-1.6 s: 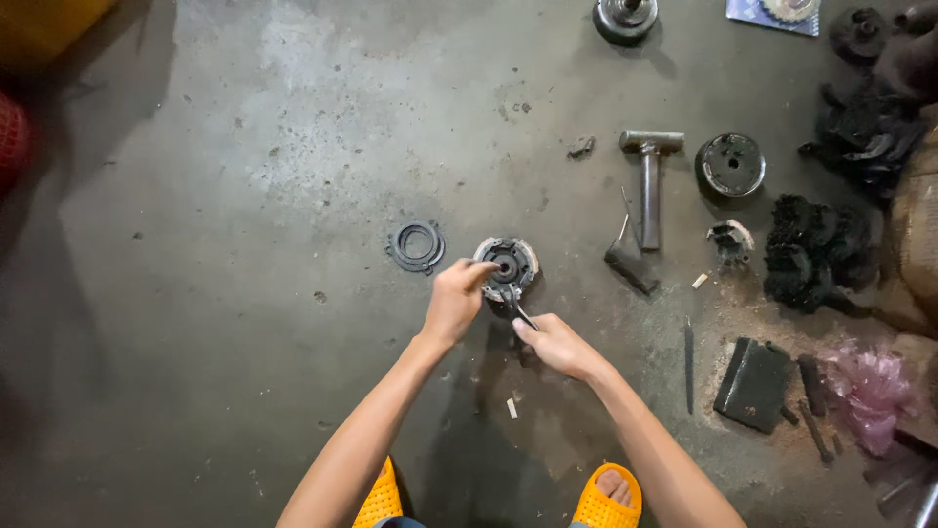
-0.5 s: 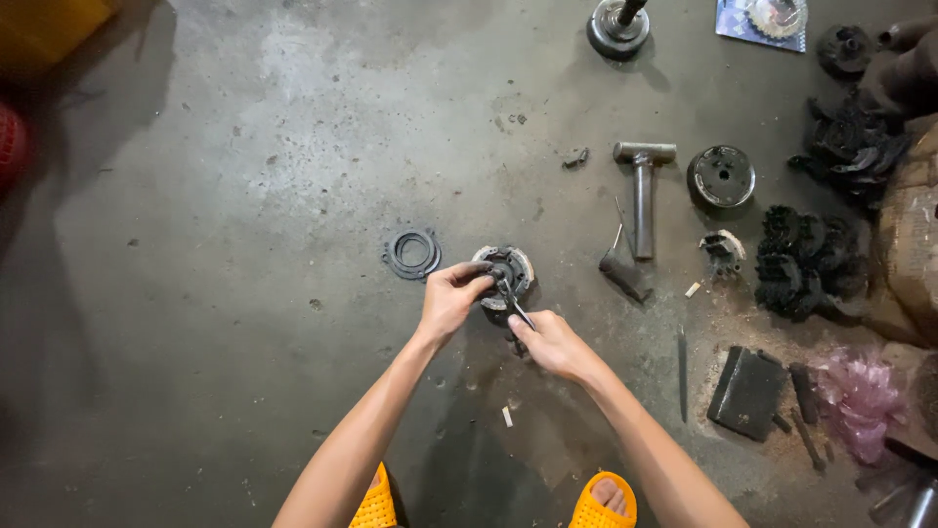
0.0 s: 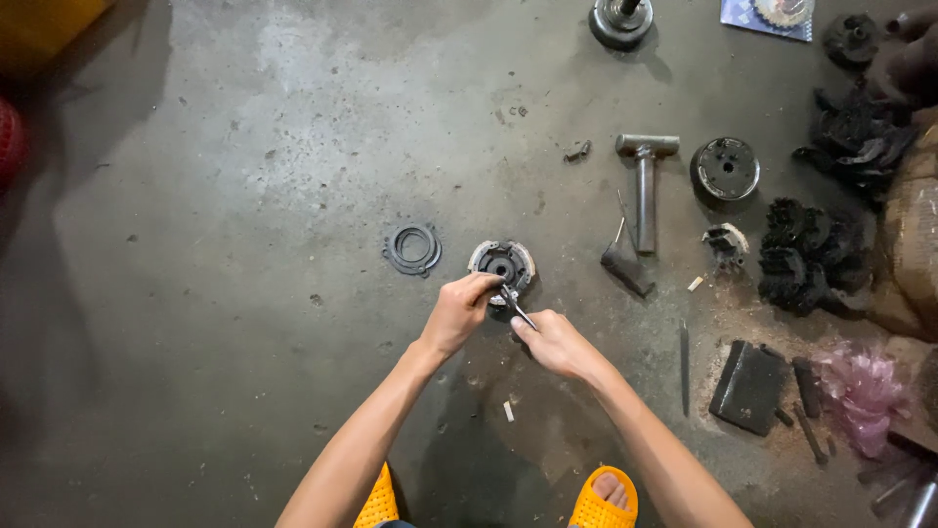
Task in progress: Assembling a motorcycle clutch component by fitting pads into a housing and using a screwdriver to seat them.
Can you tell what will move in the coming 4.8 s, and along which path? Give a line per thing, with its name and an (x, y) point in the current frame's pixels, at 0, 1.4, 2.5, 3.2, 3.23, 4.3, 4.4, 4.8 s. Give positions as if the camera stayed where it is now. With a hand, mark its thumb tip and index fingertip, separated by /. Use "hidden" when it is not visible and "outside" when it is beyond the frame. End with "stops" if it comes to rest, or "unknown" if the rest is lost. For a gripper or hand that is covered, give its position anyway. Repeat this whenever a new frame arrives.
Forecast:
round three-shoe clutch assembly: (501, 273) (501, 273) (503, 268) (507, 272) (506, 273) (518, 272) (519, 271) (518, 261)
metal pliers: (517, 309) (519, 308) (580, 281) (543, 263) (542, 262) (625, 141) (613, 145) (592, 212)
small black rubber pads: (572, 155) (572, 155) (572, 155) (572, 155) (572, 155) (572, 155) (581, 154) (567, 197)
left hand: (493, 287)/(505, 283) (502, 279)/(509, 278) (513, 292)/(512, 283) (518, 295)/(515, 283) (518, 294)/(515, 281) (511, 312)/(520, 238) (511, 312)/(520, 237) (522, 271)/(511, 227)
right hand: (519, 323)/(533, 350) (514, 320)/(510, 343) (576, 287)/(579, 274) (525, 254)/(532, 267) (527, 250)/(534, 262) (606, 148)/(612, 158) (596, 153)/(606, 159) (569, 202)/(573, 209)

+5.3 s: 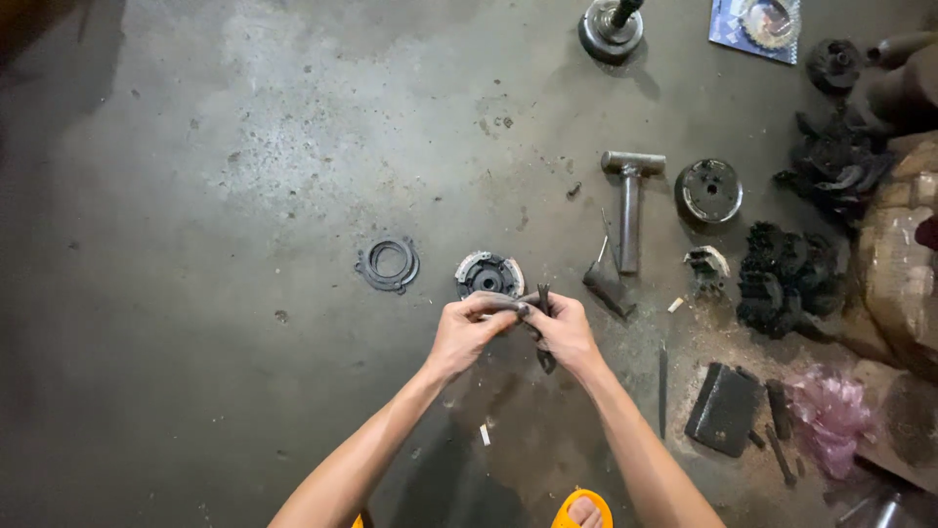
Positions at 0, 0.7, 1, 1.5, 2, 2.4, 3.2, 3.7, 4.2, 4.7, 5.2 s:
metal pliers: (544, 320) (553, 330) (564, 313) (513, 324) (501, 333) (500, 335) (499, 335) (505, 327) (515, 328) (523, 336) (546, 320)
small black rubber pads: (519, 307) (482, 309) (472, 301) (476, 295) (477, 298) (482, 308) hidden hidden hidden hidden hidden
left hand: (518, 318)/(516, 306) (480, 304)/(482, 292) (477, 301)/(471, 292) (469, 294)/(468, 284) (474, 295)/(472, 285) (476, 311)/(488, 306) (480, 309)/(490, 308) (484, 303)/(493, 301) (468, 302)/(465, 276) (475, 306)/(475, 292) (469, 297)/(464, 278)
right hand: (518, 311)/(520, 310) (556, 340)/(574, 322) (556, 331)/(554, 329) (507, 335)/(504, 371) (507, 350)/(512, 379) (505, 355)/(518, 383) (490, 359)/(502, 372) (496, 348)/(497, 370) (513, 338)/(500, 347) (506, 368)/(520, 362) (526, 335)/(523, 341)

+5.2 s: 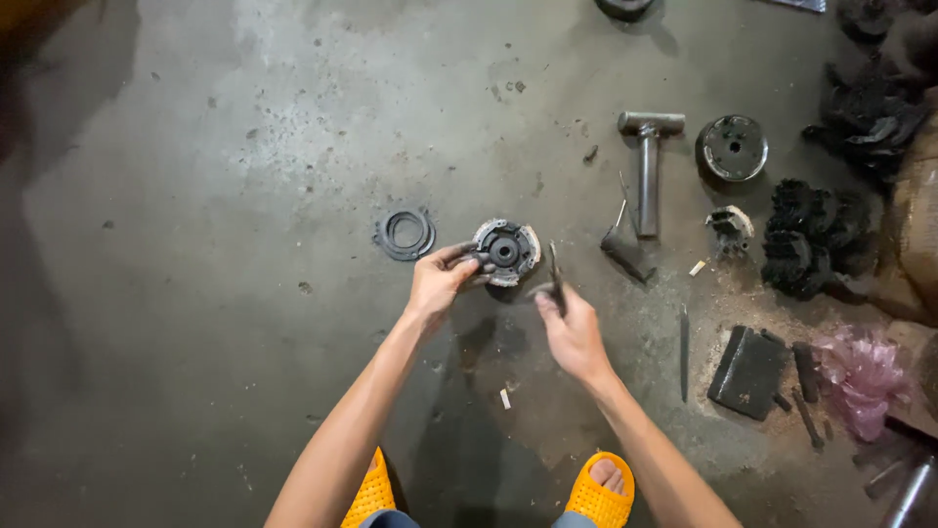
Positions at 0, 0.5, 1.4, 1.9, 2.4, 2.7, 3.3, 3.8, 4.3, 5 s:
metal pliers: (557, 282) (509, 302) (514, 303) (512, 305) (513, 307) (517, 303) (537, 290) (577, 300) (577, 278) (549, 253)
left hand: (480, 263)/(475, 245) (487, 267)/(483, 258) (490, 291)/(501, 274) (492, 289)/(503, 274) (494, 287)/(506, 275) (495, 287)/(506, 270) (514, 315)/(515, 306) (506, 290)/(504, 286) (517, 281)/(515, 279) (518, 286)/(515, 276)
right hand: (537, 297)/(535, 304) (513, 315)/(521, 341) (519, 321)/(527, 339) (512, 328)/(513, 338) (514, 323)/(507, 335) (515, 316)/(509, 332) (528, 315)/(528, 309) (576, 314)/(581, 304) (572, 277)/(572, 268) (533, 245)/(536, 257)

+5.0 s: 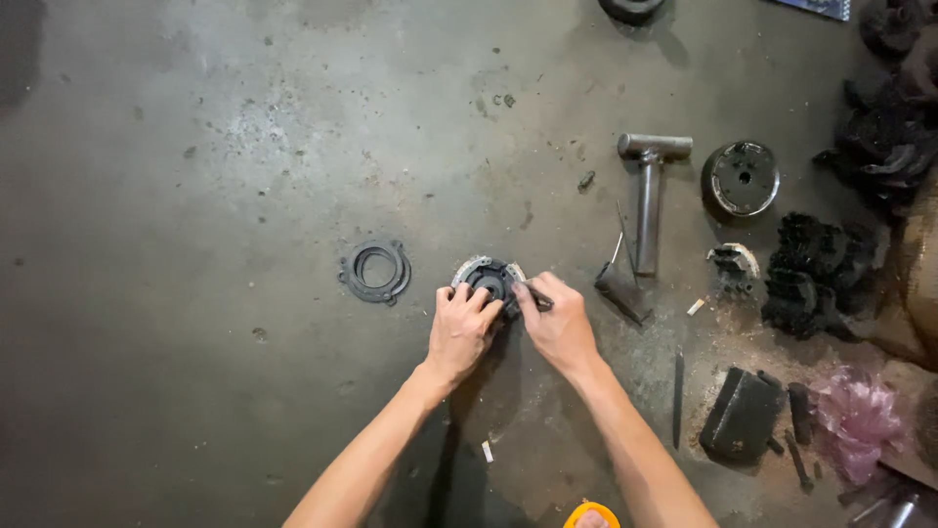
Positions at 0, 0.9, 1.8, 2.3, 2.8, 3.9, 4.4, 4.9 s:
metal pliers: (536, 296) (557, 207) (572, 346) (576, 335) (479, 354) (488, 351) (485, 345) (483, 338)
small black rubber pads: (586, 180) (534, 209) (453, 302) (446, 295) (448, 291) (463, 321) (470, 321) hidden
left hand: (501, 318)/(497, 308) (448, 301)/(453, 290) (444, 306)/(452, 287) (438, 301)/(442, 284) (438, 295)/(438, 282) (456, 327)/(469, 321) (457, 325)/(473, 322) (454, 318)/(471, 318)
right hand: (519, 287)/(522, 299) (537, 214)/(545, 224) (581, 353)/(578, 346) (554, 363)/(533, 347) (479, 373)/(481, 402) (487, 365)/(501, 391) (474, 373)/(486, 393) (479, 360)/(483, 385)

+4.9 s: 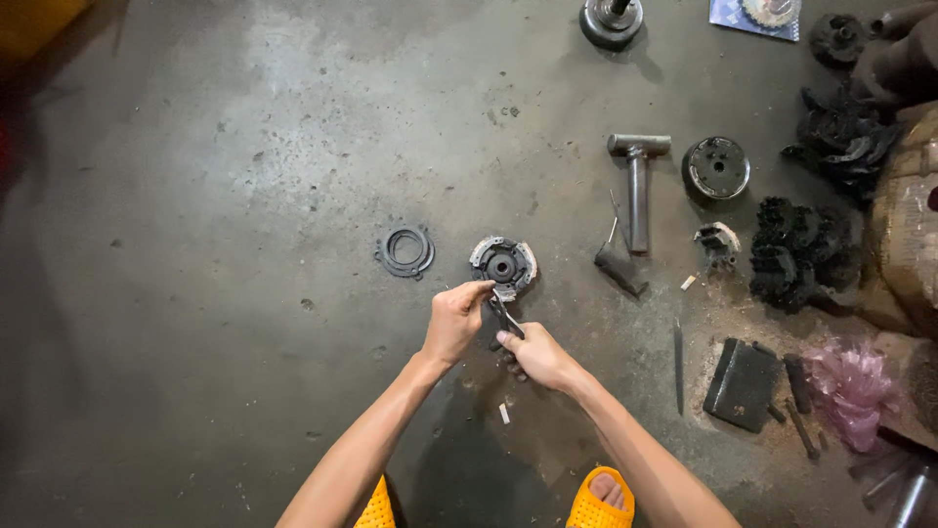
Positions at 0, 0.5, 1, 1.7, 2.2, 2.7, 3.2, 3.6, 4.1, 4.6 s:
metal pliers: (506, 317) (515, 310) (509, 308) (508, 318) (508, 315) (508, 317) (521, 299) (546, 263) (563, 296) (554, 287)
left hand: (481, 289)/(495, 289) (473, 284)/(469, 267) (477, 278)/(476, 266) (475, 294)/(492, 287) (482, 296)/(496, 290) (483, 291)/(495, 288) (471, 281)/(471, 275) (483, 305)/(480, 299) (504, 284)/(506, 275) (522, 310)/(522, 306)
right hand: (502, 336)/(506, 359) (512, 331)/(518, 356) (506, 327)/(508, 354) (510, 332)/(523, 359) (502, 330)/(510, 354) (497, 342)/(508, 358) (521, 323)/(518, 334) (538, 278)/(535, 287) (532, 308)/(535, 308) (527, 301)/(531, 309)

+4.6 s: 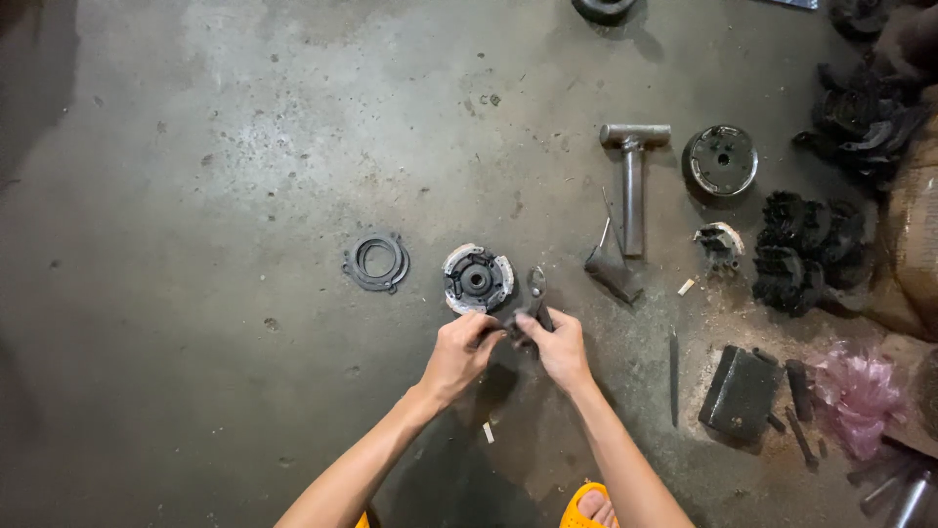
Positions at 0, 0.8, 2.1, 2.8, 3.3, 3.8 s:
round three-shoe clutch assembly: (478, 279) (483, 280) (491, 290) (490, 301) (497, 311) (496, 316)
metal pliers: (538, 304) (574, 286) (557, 299) stops
thin screwdriver: (610, 217) (610, 217) (610, 217) (637, 237) (554, 299) (510, 315)
left hand: (502, 332)/(502, 329) (493, 304)/(489, 306) (490, 336)/(484, 256) (485, 344)/(473, 267) (472, 312)/(456, 273) (473, 331)/(464, 286)
right hand: (508, 319)/(513, 327) (567, 285)/(569, 278) (613, 298)/(621, 298) (638, 240)/(650, 232) (561, 289)/(567, 291) (529, 320)/(539, 326)

